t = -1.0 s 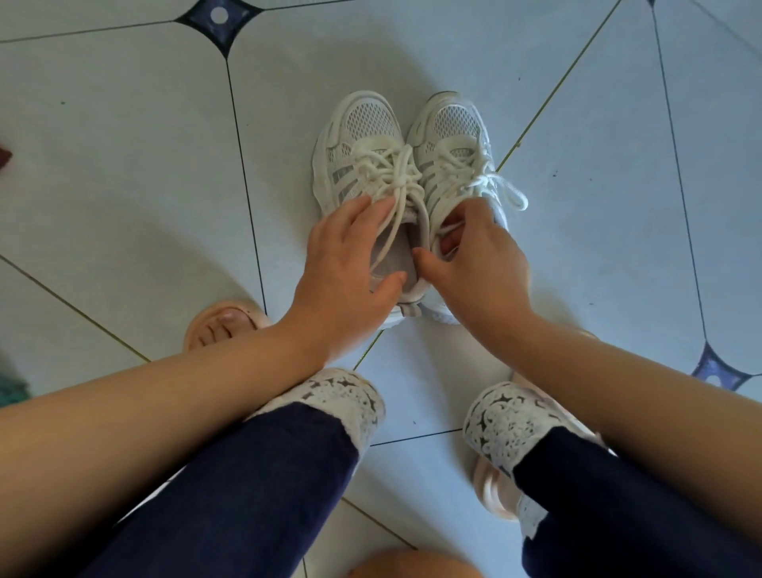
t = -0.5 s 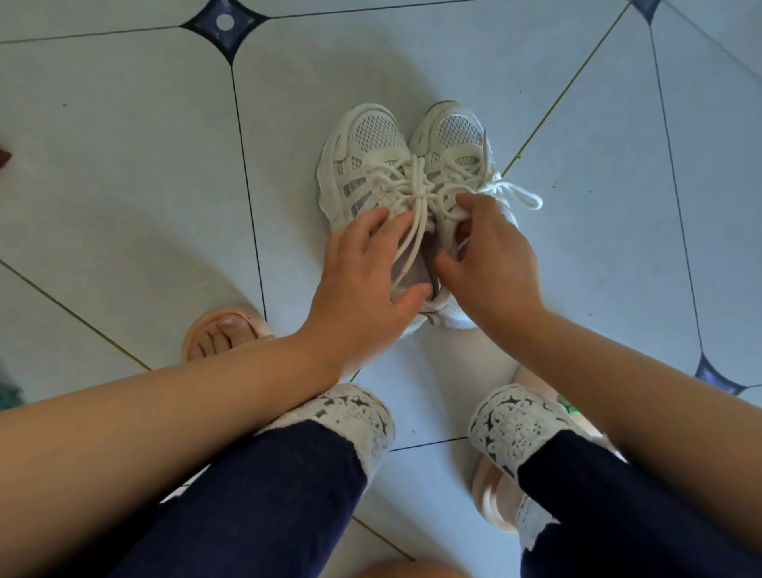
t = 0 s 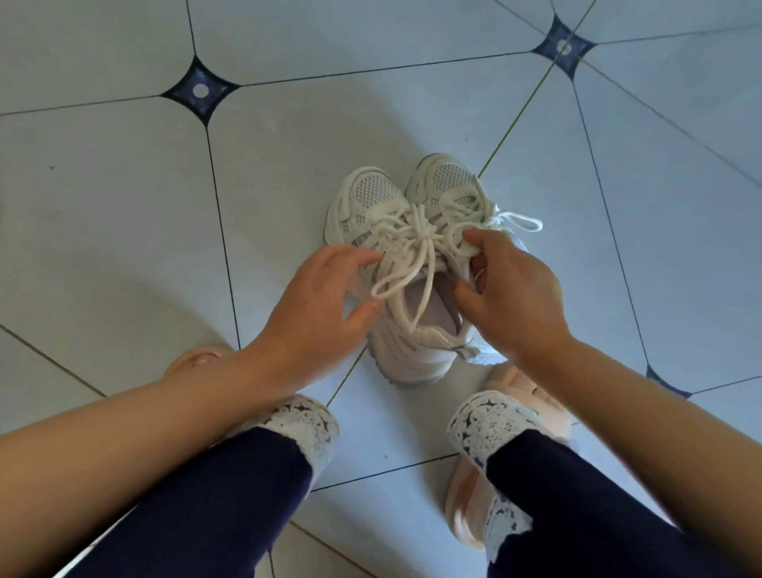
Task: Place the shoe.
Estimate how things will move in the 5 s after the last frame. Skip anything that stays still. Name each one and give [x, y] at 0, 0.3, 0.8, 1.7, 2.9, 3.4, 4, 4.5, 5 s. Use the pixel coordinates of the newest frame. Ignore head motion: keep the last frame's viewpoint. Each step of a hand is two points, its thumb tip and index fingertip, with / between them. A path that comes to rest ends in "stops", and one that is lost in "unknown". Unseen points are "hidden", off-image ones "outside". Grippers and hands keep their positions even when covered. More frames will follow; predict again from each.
pair of white mesh sneakers: [421, 253] [475, 222] outside hidden hidden hidden hidden hidden hidden
left hand: [377, 295]/[383, 247] [424, 232]/[436, 191] outside unknown
right hand: [451, 271]/[463, 228] [500, 233]/[511, 186] outside unknown

